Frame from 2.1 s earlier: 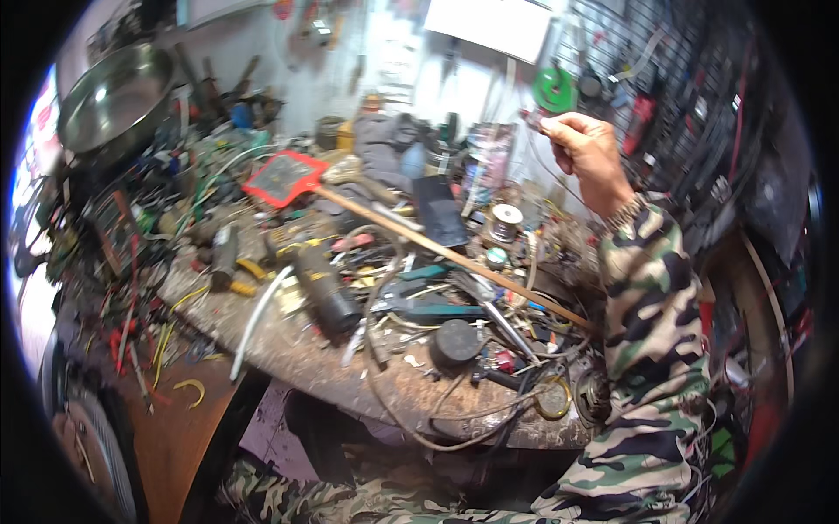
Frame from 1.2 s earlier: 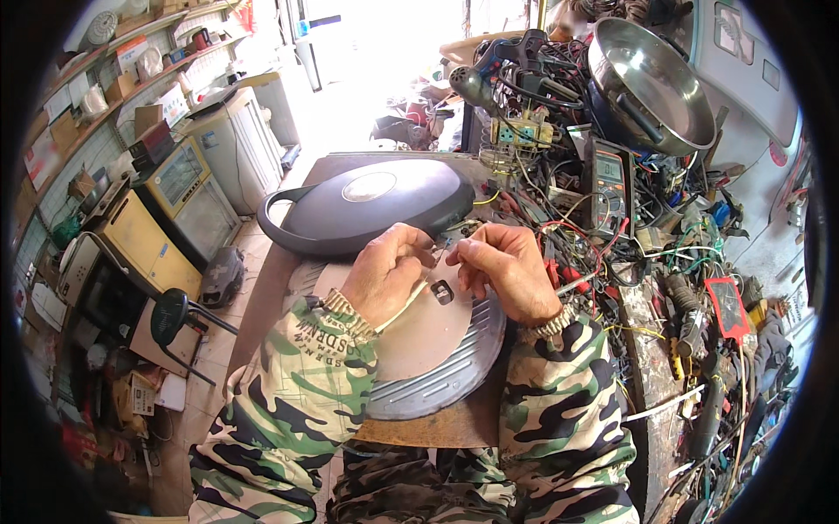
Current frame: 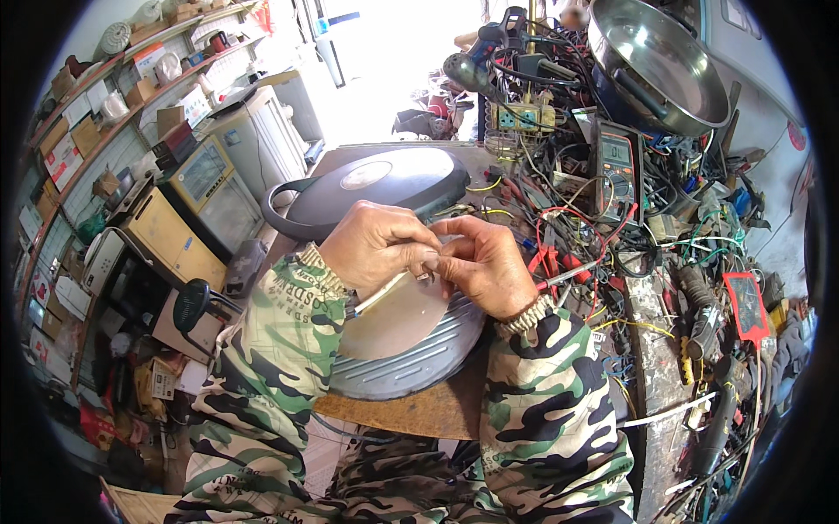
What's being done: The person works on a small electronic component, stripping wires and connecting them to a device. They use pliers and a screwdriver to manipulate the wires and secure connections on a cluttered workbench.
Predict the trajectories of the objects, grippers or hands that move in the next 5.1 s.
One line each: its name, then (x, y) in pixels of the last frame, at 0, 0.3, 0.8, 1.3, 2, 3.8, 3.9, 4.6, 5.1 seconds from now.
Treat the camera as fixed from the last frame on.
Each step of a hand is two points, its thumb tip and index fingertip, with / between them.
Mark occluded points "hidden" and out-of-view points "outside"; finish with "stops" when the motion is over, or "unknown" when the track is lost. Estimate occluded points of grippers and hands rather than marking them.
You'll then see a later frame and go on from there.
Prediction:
thin bare wire strand: (441, 242) (443, 238) (437, 231) (427, 241) (419, 248) (419, 247) (424, 246) (426, 239) (428, 233)
left hand: (431, 256)/(437, 247) (426, 224)/(417, 228) (417, 223)/(412, 206) (408, 243)/(407, 234) (414, 256)/(416, 260) (420, 260)/(424, 259) (421, 260)/(425, 259) (416, 244)/(407, 242) (419, 242)/(414, 249)
right hand: (434, 264)/(430, 237) (446, 259)/(443, 255) (463, 240)/(463, 237) (463, 234)/(465, 230) (429, 255)/(426, 241) (430, 252)/(427, 237) (432, 251)/(428, 236) (442, 238)/(435, 217) (438, 239)/(435, 222)

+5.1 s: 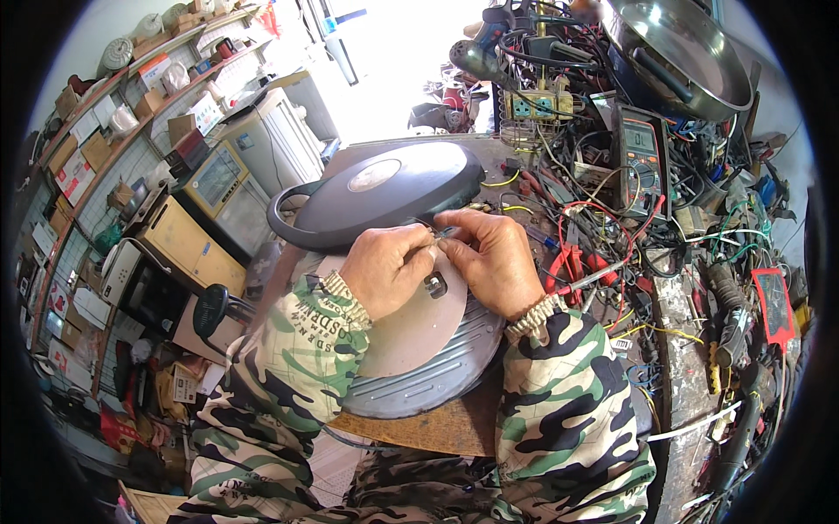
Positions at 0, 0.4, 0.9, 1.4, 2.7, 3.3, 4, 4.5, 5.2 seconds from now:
thin bare wire strand: (437, 238) (426, 238) (442, 250) (441, 251) (423, 241) (420, 240) (416, 237) (445, 232) hidden
left hand: (428, 248)/(423, 256) (406, 237)/(409, 260) (409, 253)/(419, 246) (410, 252)/(416, 248) (410, 245)/(416, 244) (405, 254)/(409, 251) (412, 263)/(415, 251) (421, 227)/(424, 233) (405, 236)/(410, 240)
right hand: (448, 244)/(444, 226) (441, 244)/(442, 234) (469, 259)/(468, 256) (464, 263)/(462, 260) (438, 267)/(447, 250) (432, 243)/(428, 243) (427, 238)/(428, 234) (467, 232)/(470, 219) (425, 249)/(425, 244)

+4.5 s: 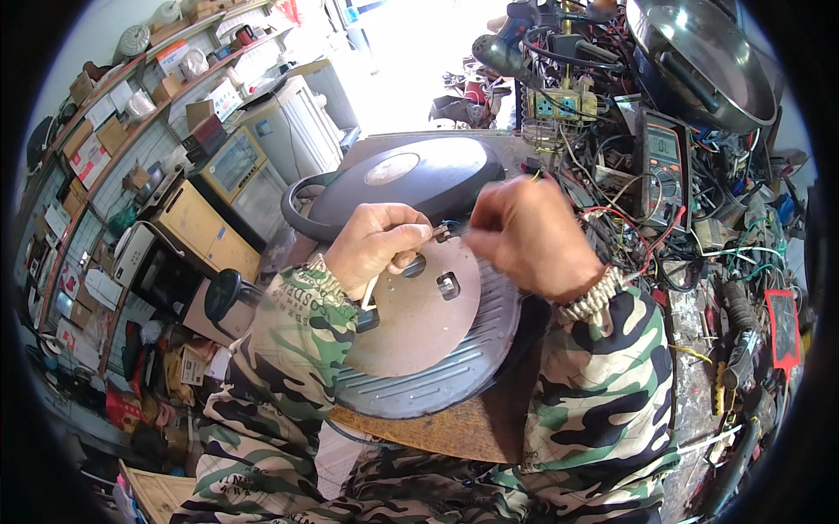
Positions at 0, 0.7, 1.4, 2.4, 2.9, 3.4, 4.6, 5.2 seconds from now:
white sleeved wire: (371, 288) (358, 299) hidden (363, 294) (364, 290) (364, 285) (357, 303) (354, 305)
thin bare wire strand: (450, 234) hidden hidden hidden (424, 248) (424, 249) hidden hidden
left hand: (426, 228)/(428, 235) (408, 237)/(413, 241) (419, 262)/(421, 248) (409, 233)/(416, 239) (408, 257)/(412, 251) (408, 245)/(417, 251) (424, 252)/(424, 258) (414, 267)/(401, 263)
right hand: (473, 236)/(476, 222) (429, 252)/(429, 246) (431, 232)/(432, 229) (422, 253)/(433, 249) (431, 238)/(434, 238) (427, 230)/(428, 234) (422, 233)/(426, 231) (412, 231)/(416, 231)

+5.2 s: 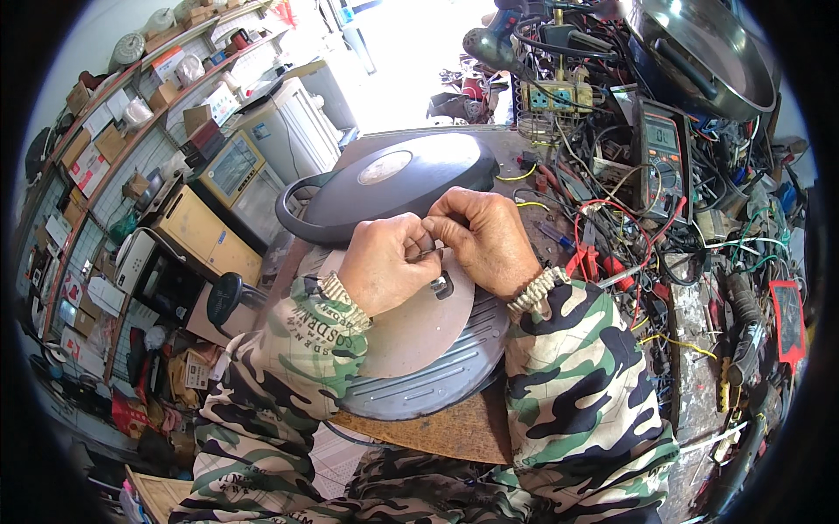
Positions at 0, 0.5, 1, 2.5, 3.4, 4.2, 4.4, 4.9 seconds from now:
thin bare wire strand: hidden (445, 237) (443, 238) hidden (432, 235) stops
left hand: (435, 258)/(423, 253) (441, 255)/(441, 262) (438, 246)/(440, 254) (432, 244)/(434, 239) (416, 231)/(418, 246) (421, 226)/(424, 242) (412, 233)/(414, 248) (417, 231)/(418, 247)
right hand: (433, 222)/(438, 222) (444, 217)/(450, 217) (441, 223)/(445, 223) (415, 248)/(420, 246) (446, 242)/(453, 224) (444, 246)/(443, 236) stops

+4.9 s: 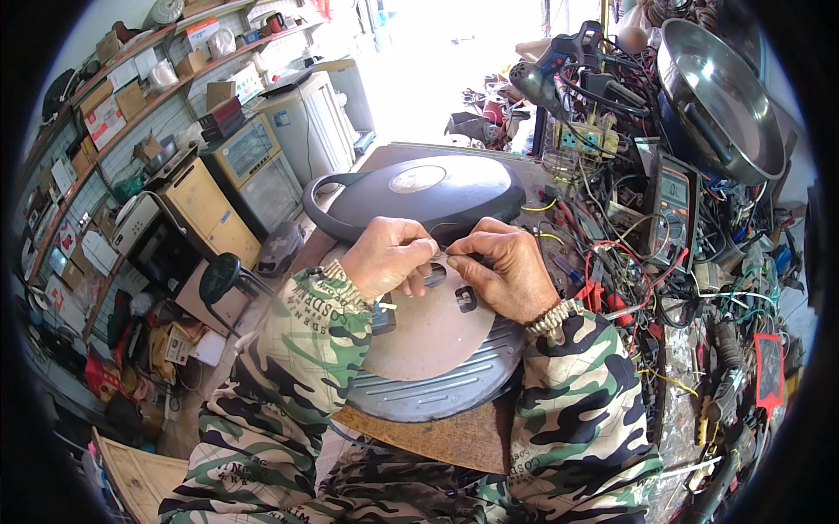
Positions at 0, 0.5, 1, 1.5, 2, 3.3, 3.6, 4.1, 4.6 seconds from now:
white sleeved wire: (381, 301) (420, 248) (410, 218) (405, 219) (421, 245) (411, 227) (411, 217) (447, 247) (416, 218)
thin bare wire strand: (442, 252) (439, 232) (458, 240) (452, 242) hidden (465, 239) (463, 239) (466, 242) (469, 245)
left hand: (433, 246)/(432, 261) (404, 240)/(405, 227) (447, 246)/(442, 200) (433, 254)/(432, 249) (412, 237)/(412, 230) (459, 245)/(461, 243) (458, 248)/(458, 243) (448, 234)/(450, 229) (464, 241)/(465, 245)
right hand: (458, 262)/(454, 252) (461, 254)/(459, 249) (472, 238)/(467, 240) (464, 239)/(461, 240) (455, 252)/(454, 247) (472, 242)/(469, 241) (470, 240)/(470, 232) (465, 257)/(463, 250) (474, 238)/(472, 231)

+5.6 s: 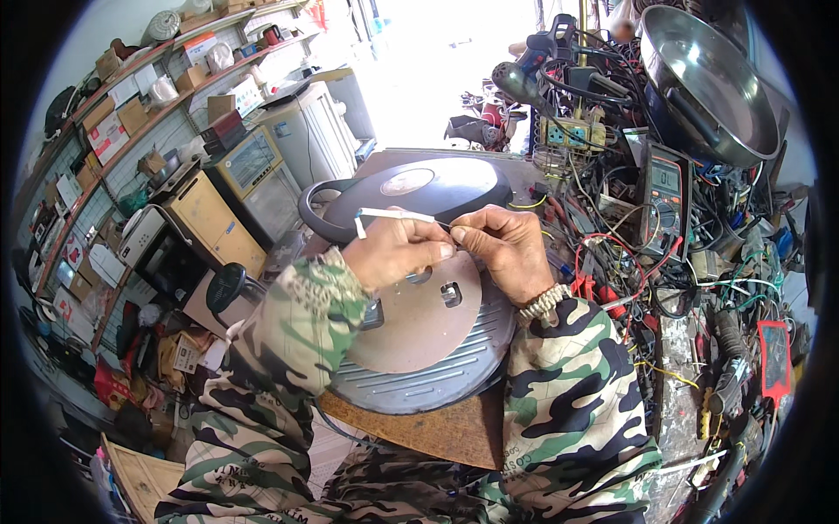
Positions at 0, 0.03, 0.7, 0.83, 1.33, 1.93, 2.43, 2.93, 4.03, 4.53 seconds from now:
white sleeved wire: (392, 214) (371, 212) (369, 214) (368, 214) (367, 215) (375, 233) (381, 245) (365, 246) (357, 232) (355, 223)
thin bare wire strand: (454, 244) (432, 245) (426, 242) (425, 241) (420, 238) (429, 243) (434, 245) (432, 243) (431, 232) (418, 247)
left hand: (425, 247)/(426, 251) (428, 250)/(427, 254) (422, 244)/(417, 239) (424, 249)/(418, 243) (412, 235)/(411, 234) (413, 238)/(412, 238) (422, 257)/(424, 242) (414, 253)/(418, 249) (404, 239)/(404, 233) (400, 237)/(405, 236)
right hand: (435, 232)/(433, 231) (434, 231)/(432, 230) (427, 249)/(424, 243) (424, 255)/(421, 249) (426, 247)/(424, 248) (438, 236)/(433, 241) (438, 244)/(430, 246) (443, 233)/(437, 236) (445, 237)/(449, 238) (432, 265)/(443, 259)

